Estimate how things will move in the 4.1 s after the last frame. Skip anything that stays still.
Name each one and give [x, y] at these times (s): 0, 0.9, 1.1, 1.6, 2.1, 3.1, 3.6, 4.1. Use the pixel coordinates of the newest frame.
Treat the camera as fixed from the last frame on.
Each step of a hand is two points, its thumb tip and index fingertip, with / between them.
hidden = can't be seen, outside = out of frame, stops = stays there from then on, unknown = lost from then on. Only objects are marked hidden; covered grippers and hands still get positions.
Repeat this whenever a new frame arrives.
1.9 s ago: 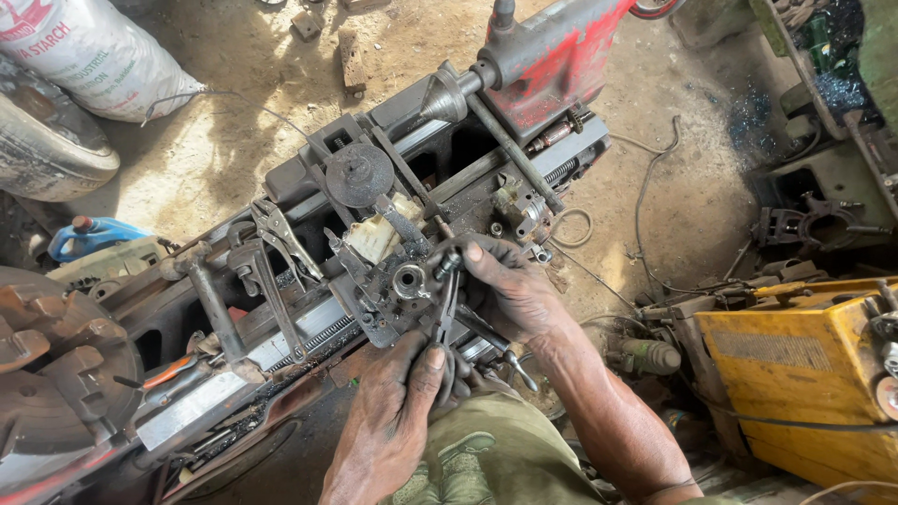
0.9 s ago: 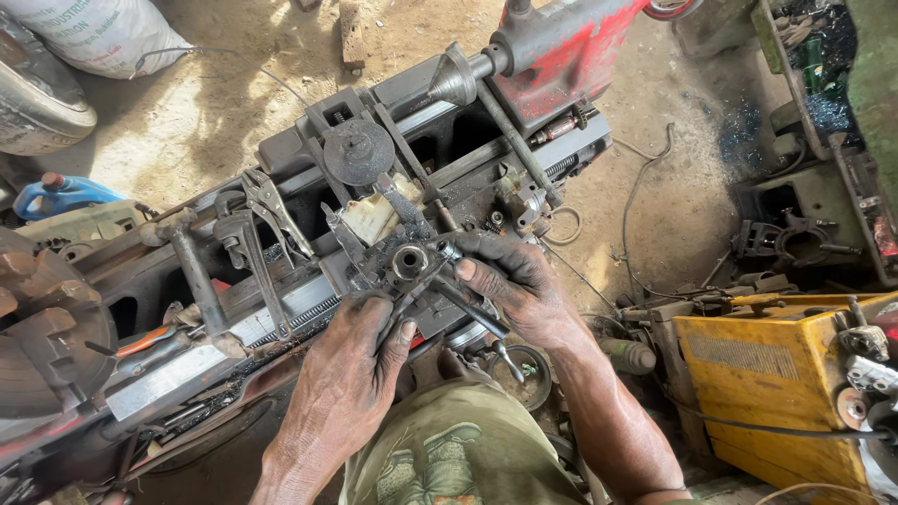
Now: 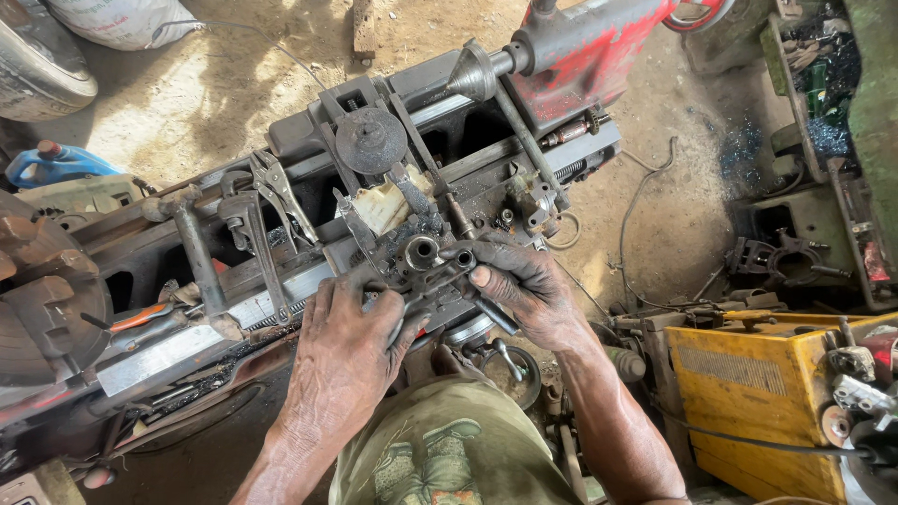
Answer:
dark metal needle-nose pliers: [410, 293] [412, 299] [413, 298] [418, 301] [419, 298] [413, 310] [439, 323] [460, 322]
small metal piston with black seal: [463, 258] [462, 257] [459, 256] [461, 257] [468, 257] [471, 276] [481, 257] [486, 260]
left hand: [414, 323]/[386, 309] [415, 325]/[384, 325] [421, 324]/[388, 328] [420, 325]/[387, 327] [422, 319]/[387, 325] [411, 326]/[379, 370] [433, 337]/[426, 375] [448, 325]/[478, 374]
right hand: [471, 275]/[444, 252] [470, 271]/[467, 286] [466, 272]/[465, 284] [469, 272]/[480, 292] [456, 274]/[446, 228] [477, 289]/[451, 267] [485, 257]/[463, 272] [492, 262]/[468, 267]

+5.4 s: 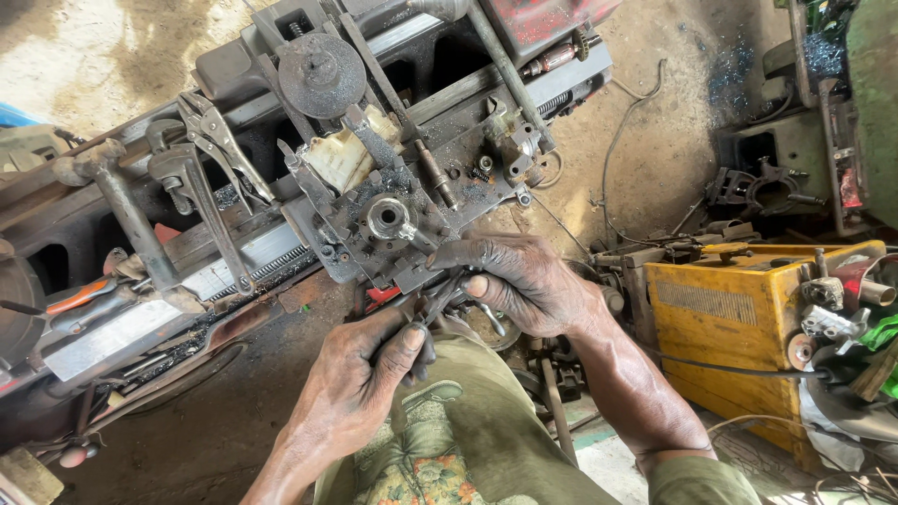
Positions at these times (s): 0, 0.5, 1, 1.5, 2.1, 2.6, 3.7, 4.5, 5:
dark metal needle-nose pliers: [427, 309] [425, 311] [420, 314] [430, 315] [410, 315] [405, 321] [376, 320] [358, 315] [369, 304]
small metal piston with black seal: [464, 276] [464, 276] [450, 274] [452, 272] [436, 284] [428, 284] [399, 284] [390, 301] [397, 285]
left hand: [417, 331]/[423, 363] [416, 332]/[427, 346] [399, 332]/[425, 360] [412, 341]/[441, 356] [401, 347]/[395, 366] [394, 348]/[409, 363] [366, 332]/[391, 360] [374, 331]/[363, 320] [367, 319]/[363, 311]
right hand: [475, 288]/[437, 260] [461, 301]/[427, 260] [455, 300]/[411, 264] [469, 285]/[419, 260] [450, 290]/[406, 249] [439, 301]/[393, 261] [398, 317]/[371, 266] [383, 322]/[359, 288] [403, 308]/[375, 268]

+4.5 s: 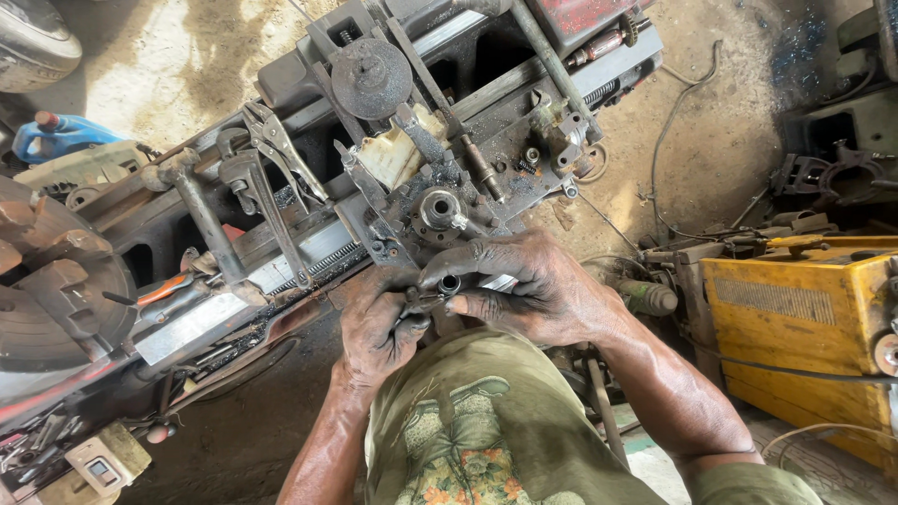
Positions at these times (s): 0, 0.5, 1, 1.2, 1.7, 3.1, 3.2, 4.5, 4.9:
dark metal needle-nose pliers: [414, 303] [424, 292] [443, 287] [443, 289] [444, 279] [423, 295] [426, 293] [423, 299] [434, 301]
small metal piston with black seal: [449, 285] [454, 271] [465, 226] [465, 225] [468, 231] [454, 264] stops
left hand: [430, 318]/[418, 309] [422, 306]/[417, 300] [422, 299]/[458, 321] [419, 293]/[468, 328] [453, 306]/[454, 329] [424, 318]/[439, 327] [431, 318]/[439, 323] [416, 320]/[417, 348] [428, 322]/[441, 343]
right hand: [442, 305]/[420, 272] [460, 293]/[432, 254] [471, 249]/[437, 215] [473, 241]/[439, 213] [469, 255]/[437, 227] [465, 275]/[432, 246] [462, 272]/[439, 243] [456, 279]/[437, 250] [457, 270]/[436, 254]

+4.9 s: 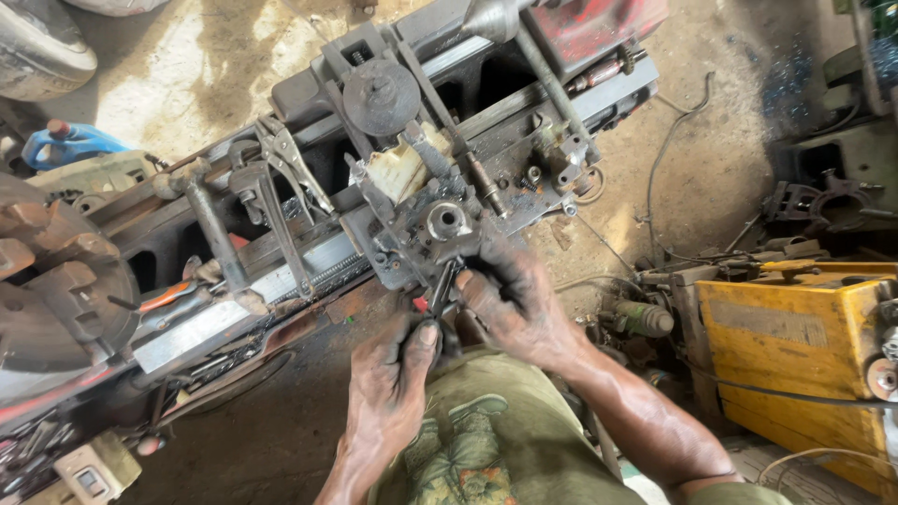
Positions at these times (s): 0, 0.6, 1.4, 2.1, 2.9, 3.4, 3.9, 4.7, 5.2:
dark metal needle-nose pliers: [435, 309] [438, 297] [449, 308] [430, 327] [423, 303] hidden hidden hidden hidden
small metal piston with black seal: [456, 271] hidden hidden [447, 309] [445, 282] [437, 292] hidden hidden hidden
left hand: [430, 329]/[441, 351] [441, 318]/[440, 337] [467, 308]/[471, 301] [449, 347]/[433, 324] [428, 312]/[420, 266] [434, 305]/[427, 275] [443, 309]/[434, 285] [413, 315]/[413, 301] [421, 313]/[416, 292]
right hand: [460, 278]/[439, 262] [465, 258]/[445, 259] [473, 277]/[450, 276] [447, 330]/[431, 292] [451, 289]/[427, 264] [444, 311]/[421, 276] [457, 320]/[422, 263] [434, 332]/[418, 299] [445, 325]/[453, 319]

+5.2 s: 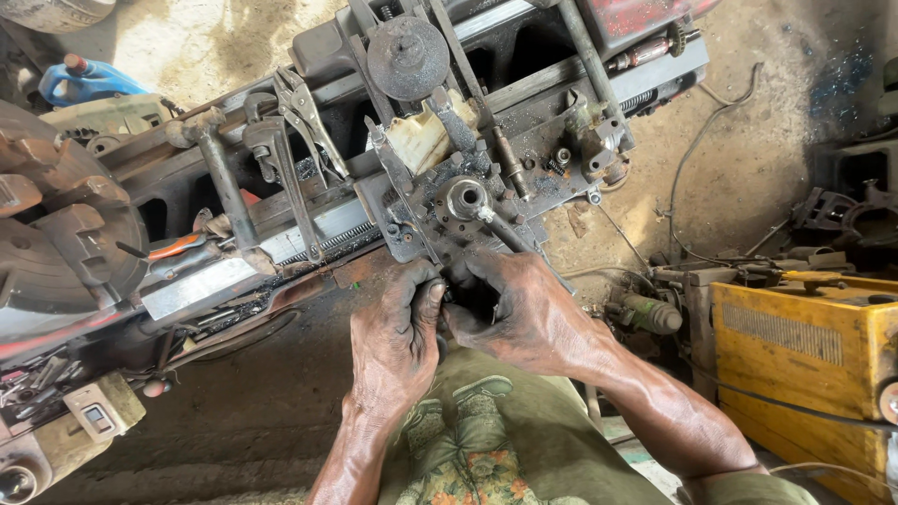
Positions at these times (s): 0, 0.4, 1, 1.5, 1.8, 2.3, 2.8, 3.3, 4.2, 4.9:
dark metal needle-nose pliers: hidden hidden hidden hidden hidden hidden hidden [468, 363] [467, 363] [432, 340]
small metal piston with black seal: hidden [443, 297] [450, 321] [445, 306] [443, 298] [446, 287] [460, 342] [490, 341] [498, 353] [500, 326]
left hand: [433, 291]/[430, 269] [431, 290]/[437, 276] [434, 300]/[443, 290] [435, 301]/[430, 289] [428, 297]/[431, 284] [437, 282]/[425, 293] [454, 348]/[460, 347] [469, 367]/[459, 389] [464, 374]/[479, 334] [441, 345]/[444, 315]
right hand: [458, 306]/[467, 302] [448, 311]/[453, 305] [457, 313]/[438, 283] [454, 303]/[444, 301] [446, 315]/[440, 301] [453, 309]/[448, 284] [446, 354]/[447, 336] [489, 356]/[484, 337] [508, 359]/[508, 369] [468, 335]/[479, 328]

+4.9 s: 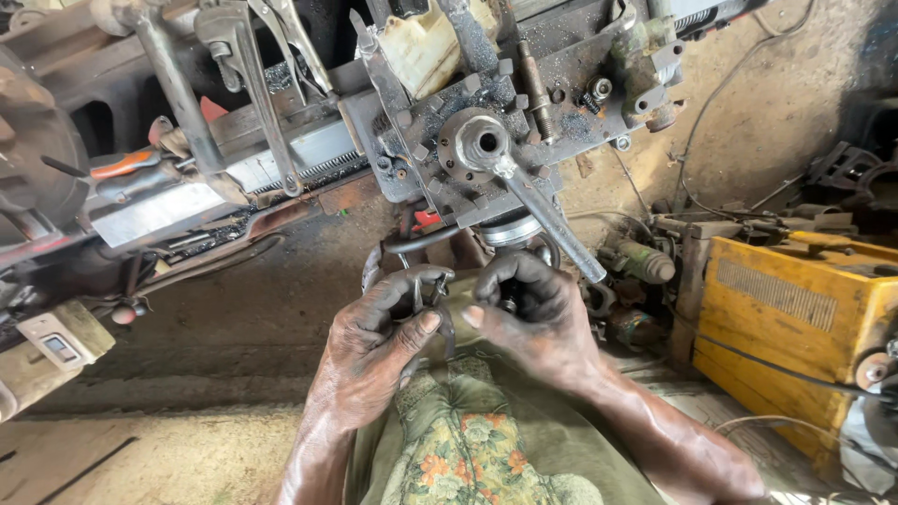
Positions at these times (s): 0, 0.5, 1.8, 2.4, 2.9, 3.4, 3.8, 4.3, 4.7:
dark metal needle-nose pliers: [424, 309] [423, 312] [360, 312] [378, 281] [392, 258] [361, 157] hidden hidden hidden
small metal piston with black seal: [508, 303] hidden [420, 307] hidden hidden hidden hidden [680, 78] [716, 174]
left hand: [435, 317]/[440, 278] [436, 325]/[430, 269] [401, 313]/[405, 295] [414, 318]/[413, 315] [386, 254]/[410, 261] [373, 136]/[371, 143] [382, 109]/[380, 109] [399, 135]/[389, 114] [393, 154]/[386, 124]
right hand: [468, 310]/[483, 302] [467, 287]/[468, 275] [434, 306]/[436, 307] [436, 304]/[439, 295] [657, 280]/[659, 287] [635, 118]/[640, 113] [563, 105]/[566, 99] [686, 86]/[691, 44] [729, 193]/[734, 165]

